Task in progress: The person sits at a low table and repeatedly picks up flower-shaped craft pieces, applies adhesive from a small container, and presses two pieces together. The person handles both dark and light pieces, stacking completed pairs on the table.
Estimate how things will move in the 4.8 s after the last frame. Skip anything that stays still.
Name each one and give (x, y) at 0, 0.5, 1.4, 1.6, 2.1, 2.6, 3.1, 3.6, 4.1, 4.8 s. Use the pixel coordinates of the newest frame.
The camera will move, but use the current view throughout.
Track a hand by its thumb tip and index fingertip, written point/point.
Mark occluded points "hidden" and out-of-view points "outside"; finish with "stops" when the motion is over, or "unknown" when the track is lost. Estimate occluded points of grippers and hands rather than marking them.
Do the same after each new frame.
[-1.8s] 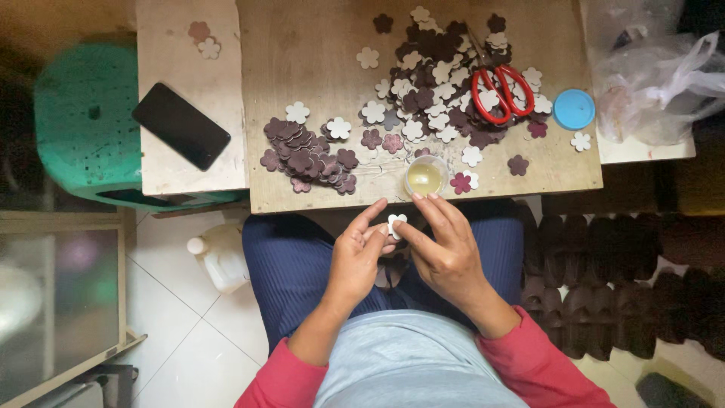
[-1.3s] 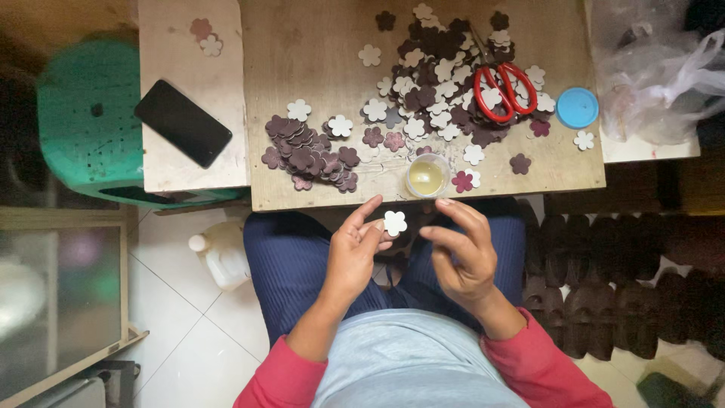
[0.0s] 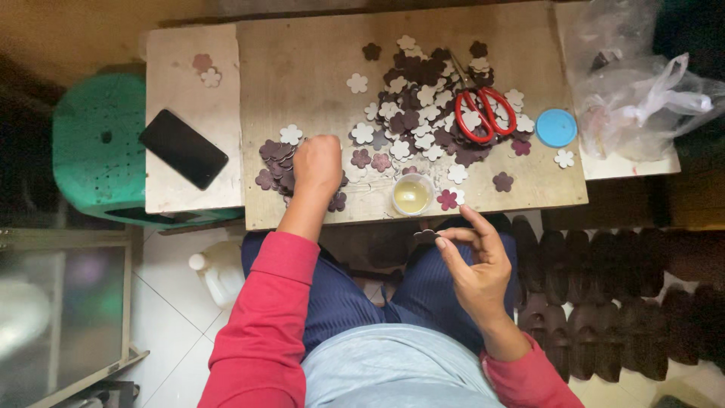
flower cutout, white on one side and brown on the other: (426, 235) (418, 232) (421, 231) (423, 231) (432, 230) (425, 235) (422, 236) (424, 240) (399, 255) (397, 254)
flower cutout, white on one side and brown on the other: (362, 133) (362, 133) (362, 133) (362, 133) (362, 133) (362, 133) (367, 131) (363, 163) (386, 255) (395, 255)
flower cutout, white on one side and dark brown on the other: hidden (324, 132) (299, 118) stops
left hand: (329, 148)/(334, 147) (318, 128)/(319, 121) (340, 127)/(306, 105) (331, 123)/(306, 110) (372, 135)/(362, 129) (372, 135)/(361, 125) (377, 132)/(369, 121) (351, 152)/(366, 145) (373, 249)/(392, 238) (376, 251)/(395, 239)
right hand: (440, 243)/(465, 207) (434, 237)/(456, 200) (436, 237)/(458, 201) (438, 237)/(460, 201) (449, 236)/(474, 199) (440, 240)/(464, 202) (437, 241)/(459, 203) (441, 243)/(461, 203) (414, 254)/(426, 211) (414, 252)/(428, 215)

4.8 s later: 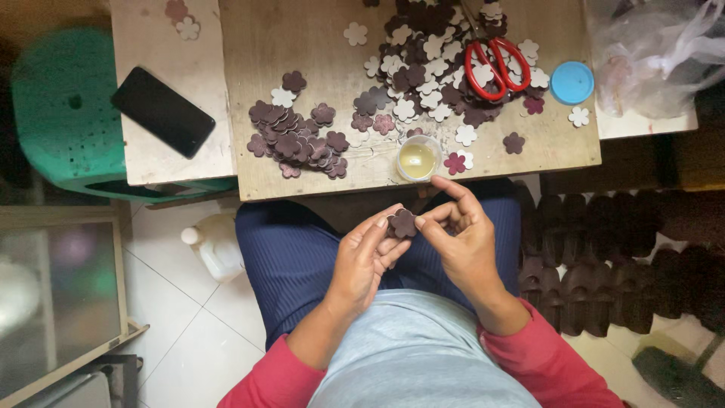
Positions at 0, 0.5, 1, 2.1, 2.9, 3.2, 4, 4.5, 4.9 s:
flower cutout, white on one side and brown on the other: (402, 223) (399, 224) (397, 223) (394, 218) (403, 222) (407, 227) (404, 206) (299, 107) (305, 105)
flower cutout, white on one side and brown on the other: (400, 224) (398, 225) (396, 224) (394, 219) (403, 223) (407, 228) (404, 207) (298, 109) hidden
left hand: (381, 221)/(399, 207) (381, 223)/(399, 208) (394, 226)/(399, 211) (392, 225)/(382, 201) (412, 232)/(395, 198) (413, 235)/(395, 199) (397, 212)/(387, 184) (314, 116)/(290, 85) (380, 194)/(376, 194)
right hand: (420, 221)/(434, 181) (417, 222)/(433, 181) (413, 223)/(432, 182) (408, 222)/(424, 180) (417, 217)/(430, 177) (411, 224)/(424, 182) (427, 214)/(447, 173) (474, 151)/(505, 111) (433, 127)/(470, 69)

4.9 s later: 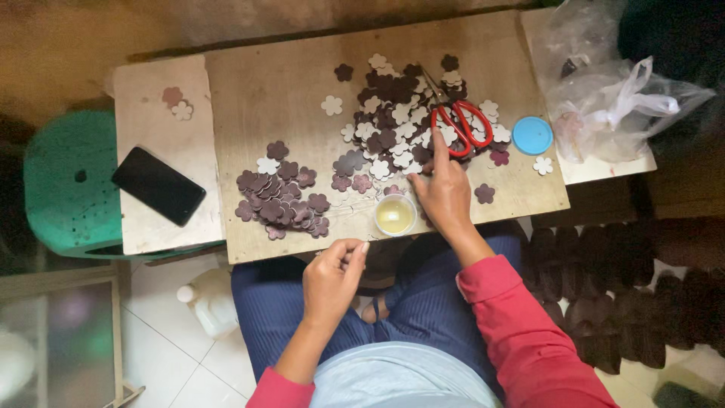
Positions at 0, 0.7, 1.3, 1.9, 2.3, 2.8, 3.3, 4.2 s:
flower cutout, white on one side and brown on the other: (412, 169) (371, 246) (350, 262) (364, 256) (373, 262) (374, 263) (375, 264) (402, 265)
left hand: (363, 246)/(360, 246) (370, 242)/(371, 232) (346, 258)/(348, 244) (357, 262)/(352, 233) (364, 267)/(361, 234) (363, 269)/(358, 236) (362, 266)/(355, 235) (352, 166)/(344, 152)
right hand: (411, 178)/(438, 127) (404, 250)/(418, 207) (382, 238)/(398, 216) (397, 275)/(392, 258) (394, 280)/(374, 263) (390, 283)/(373, 265) (415, 271)/(411, 252) (419, 268)/(439, 237)

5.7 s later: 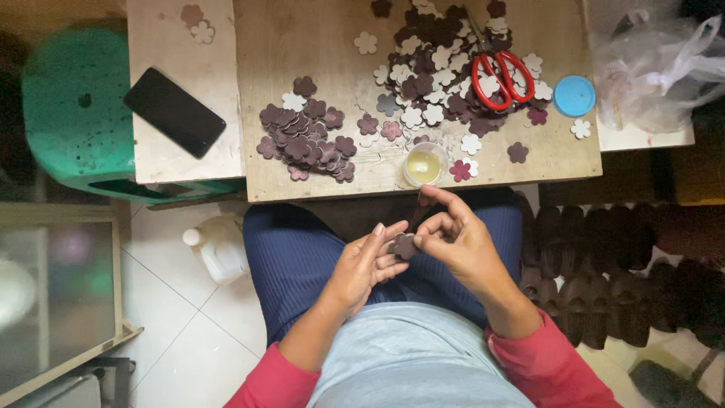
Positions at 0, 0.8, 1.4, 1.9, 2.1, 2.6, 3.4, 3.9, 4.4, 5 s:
flower cutout, white on one side and brown on the other: (404, 245) (400, 244) (399, 237) (393, 235) (396, 233) (399, 239) (400, 231) (404, 236) (410, 232) (312, 113)
dark brown flower cutout: (397, 247) (398, 245) (398, 238) (393, 236) (396, 234) (399, 241) (400, 232) (404, 237) (410, 233) (312, 114)
left hand: (378, 228)/(404, 225) (382, 231)/(397, 219) (400, 243)/(394, 214) (390, 237)/(383, 207) (393, 237)/(386, 207) (383, 232)/(376, 205) (399, 240)/(381, 206) (408, 247)/(390, 206) (413, 241)/(398, 203) (329, 125)/(291, 87)
right hand: (419, 240)/(424, 192) (415, 236)/(424, 189) (408, 236)/(424, 186) (448, 219)/(492, 170) (407, 242)/(432, 187) (413, 241)/(425, 193) (412, 237)/(427, 190) (412, 235)/(425, 189) (420, 231)/(437, 184) (462, 206)/(484, 170)

